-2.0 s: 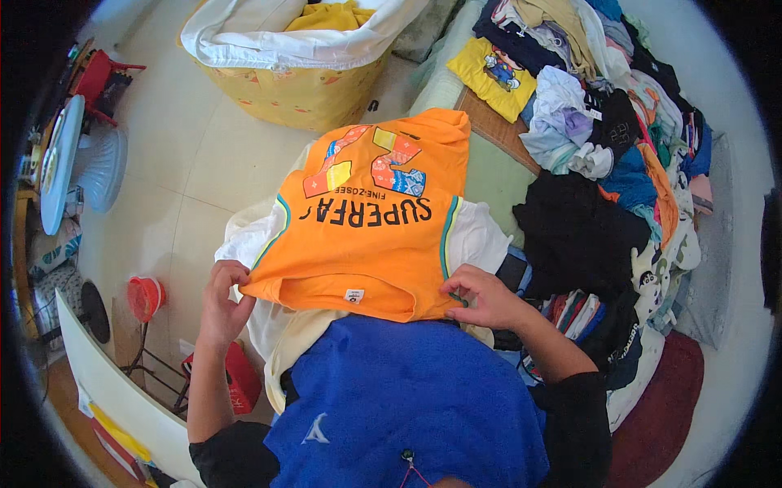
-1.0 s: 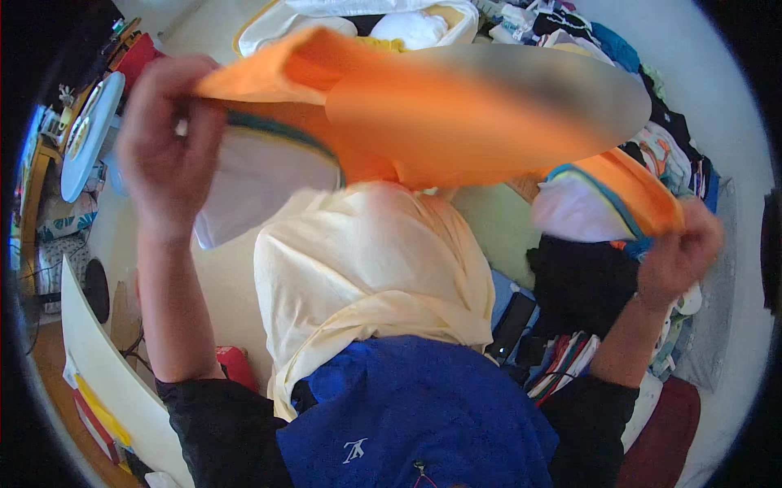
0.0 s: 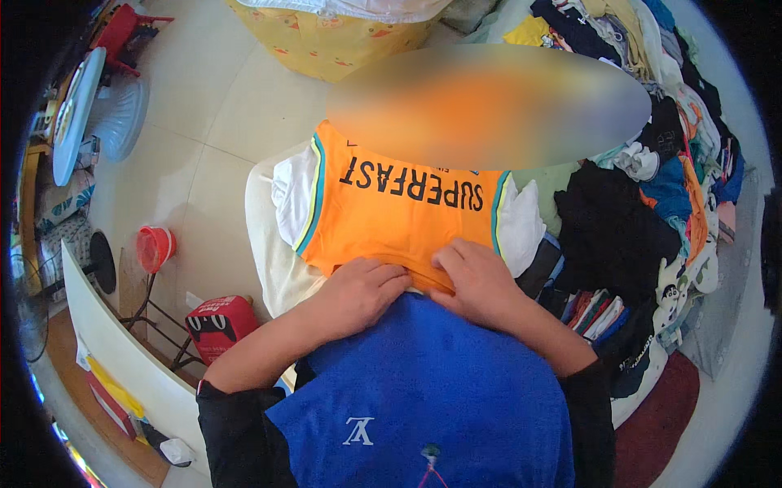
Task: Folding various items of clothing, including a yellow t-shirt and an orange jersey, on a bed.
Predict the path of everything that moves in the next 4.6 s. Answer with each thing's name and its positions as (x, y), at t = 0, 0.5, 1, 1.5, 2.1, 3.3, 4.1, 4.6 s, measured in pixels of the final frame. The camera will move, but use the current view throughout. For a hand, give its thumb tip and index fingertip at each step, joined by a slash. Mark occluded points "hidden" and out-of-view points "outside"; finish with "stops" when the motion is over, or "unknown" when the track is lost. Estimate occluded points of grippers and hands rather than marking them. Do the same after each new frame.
orange jersey with white sleeves: (409, 185) (408, 183) (407, 180) (412, 181) (409, 178) (408, 178) (409, 210) (414, 204)
left hand: (387, 299)/(408, 283) (402, 280)/(405, 247) (399, 273)/(392, 236) (421, 239)/(415, 215) (401, 272)/(396, 262) (293, 238)/(296, 228) (300, 261)/(303, 259) (349, 116)/(346, 101)
right hand: (435, 282)/(448, 266) (448, 244)/(455, 244) (454, 244)/(459, 244) (446, 237)/(436, 231) (450, 261)/(441, 249) (530, 279)/(518, 260) (516, 265)/(505, 257) (497, 116)/(494, 104)

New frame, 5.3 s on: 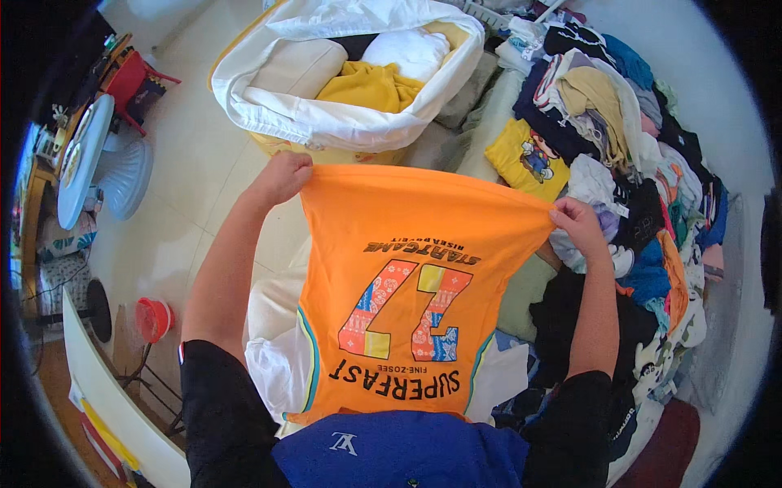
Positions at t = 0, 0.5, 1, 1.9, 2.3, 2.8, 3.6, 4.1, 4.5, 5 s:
orange jersey with white sleeves: (406, 305) (474, 283) (445, 302) (446, 300) (449, 315) (446, 316) (453, 346) (426, 332) (425, 325) (425, 306)
left hand: (306, 174)/(304, 178) (412, 109)/(413, 98) (435, 218)/(440, 189) (456, 413)/(478, 375) (455, 409)/(472, 369) (450, 430)/(477, 398) (478, 464)/(487, 420) (419, 406)/(431, 406) (402, 417)/(418, 398) (409, 390)/(389, 372)
right hand: (552, 212)/(553, 212) (636, 256)/(635, 253) (561, 263)/(564, 263) (539, 289)/(552, 271) (530, 364)/(540, 352) (550, 385)/(553, 387) (569, 338)/(574, 333) (345, 283)/(348, 264) (515, 286)/(514, 280) (534, 242)/(537, 244)

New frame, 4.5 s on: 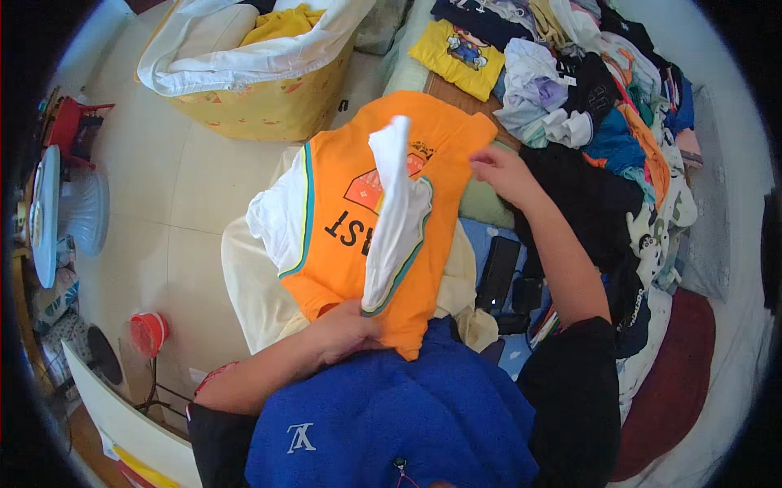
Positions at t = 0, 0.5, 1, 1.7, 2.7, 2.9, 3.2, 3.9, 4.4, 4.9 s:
orange jersey with white sleeves: (379, 220) (382, 209) (383, 209) (377, 211) (372, 229) (368, 232) stops
left hand: (384, 329)/(398, 306) (379, 291)/(357, 281) (397, 298)/(408, 293) (401, 330)/(404, 326) (395, 300)/(378, 247) (390, 277)/(376, 232) (382, 281)/(361, 242) (397, 281)/(413, 264) (395, 303)/(394, 267) (380, 286)/(384, 253)
right hand: (470, 166)/(468, 162) (484, 131)/(488, 133) (451, 149)/(449, 142) (425, 137)/(423, 130) (441, 337)/(453, 328) (433, 328)/(430, 334) (420, 324)/(410, 321) (426, 326)/(429, 344) (415, 364)/(431, 343) (417, 367)/(394, 335)

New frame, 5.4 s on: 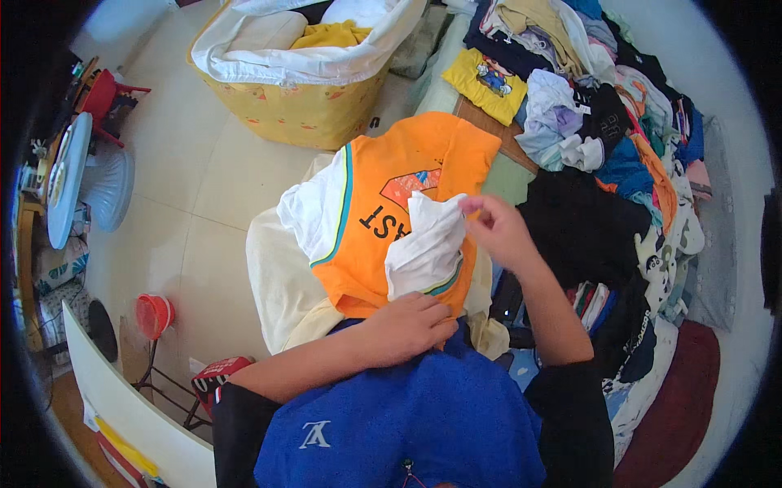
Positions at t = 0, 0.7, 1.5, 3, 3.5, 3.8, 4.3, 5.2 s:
left hand: (432, 348)/(449, 324) (447, 310)/(444, 254) (424, 317)/(419, 269) (435, 307)/(445, 289) (405, 301)/(422, 282) stops
right hand: (465, 223)/(463, 212) (375, 156)/(393, 158) (451, 260)/(450, 245) (456, 217)/(465, 222) (435, 209)/(447, 221) (453, 217)/(457, 223) (443, 194)/(442, 203) (439, 205)/(435, 200)

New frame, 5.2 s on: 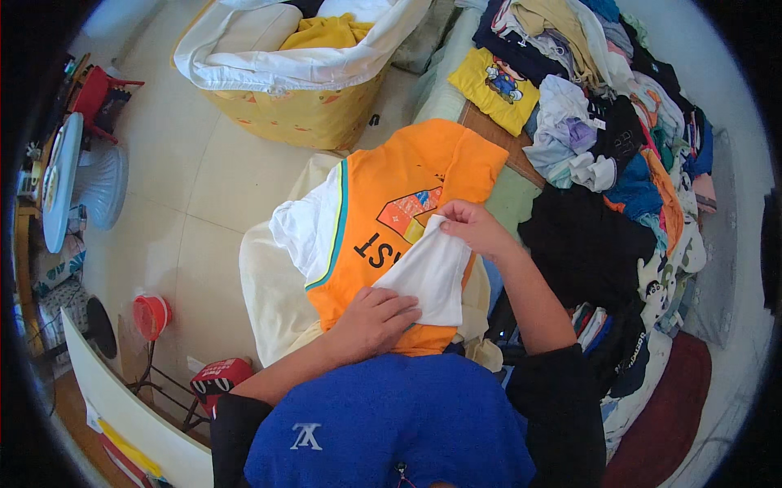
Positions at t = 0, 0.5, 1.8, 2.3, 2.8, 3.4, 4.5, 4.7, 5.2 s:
left hand: (398, 331)/(416, 313) (375, 309)/(373, 274) (411, 334)/(432, 319) (420, 331)/(429, 296) (377, 324)/(379, 303) (293, 223)/(306, 220) (309, 196)/(314, 191) (299, 197)/(298, 201) (275, 188)/(274, 188)
right hand: (441, 226)/(436, 220) (420, 217)/(427, 225) (432, 226)/(432, 221) (421, 258)/(421, 230) (404, 288)/(418, 238) (372, 317)/(368, 263) (334, 240)/(328, 212) (335, 239)/(329, 212) (333, 234)/(324, 209)

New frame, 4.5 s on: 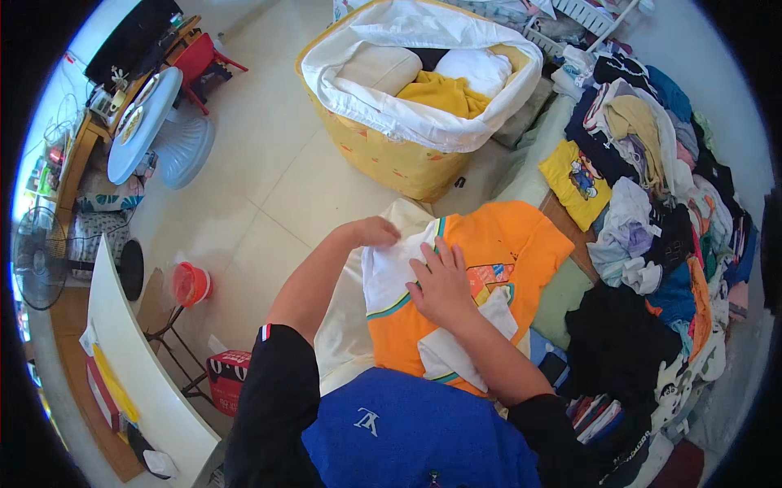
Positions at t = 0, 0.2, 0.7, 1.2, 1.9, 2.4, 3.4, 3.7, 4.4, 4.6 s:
left hand: (395, 239)/(400, 236) (387, 238)/(384, 240) (374, 224)/(372, 223) (360, 252)/(361, 244) (400, 264)/(398, 276) (403, 264)/(404, 262) (397, 279)/(405, 283) (398, 268)/(413, 274) (372, 199)/(382, 216) (383, 209)/(397, 198)
right hand: (413, 286)/(416, 261) (414, 286)/(417, 261) (415, 281)/(415, 258) (410, 255)/(412, 250) (411, 260)/(415, 257) (408, 269)/(412, 265) (412, 267)/(415, 262) (414, 265)/(416, 261) (417, 247)/(424, 243) (420, 206)/(426, 201)

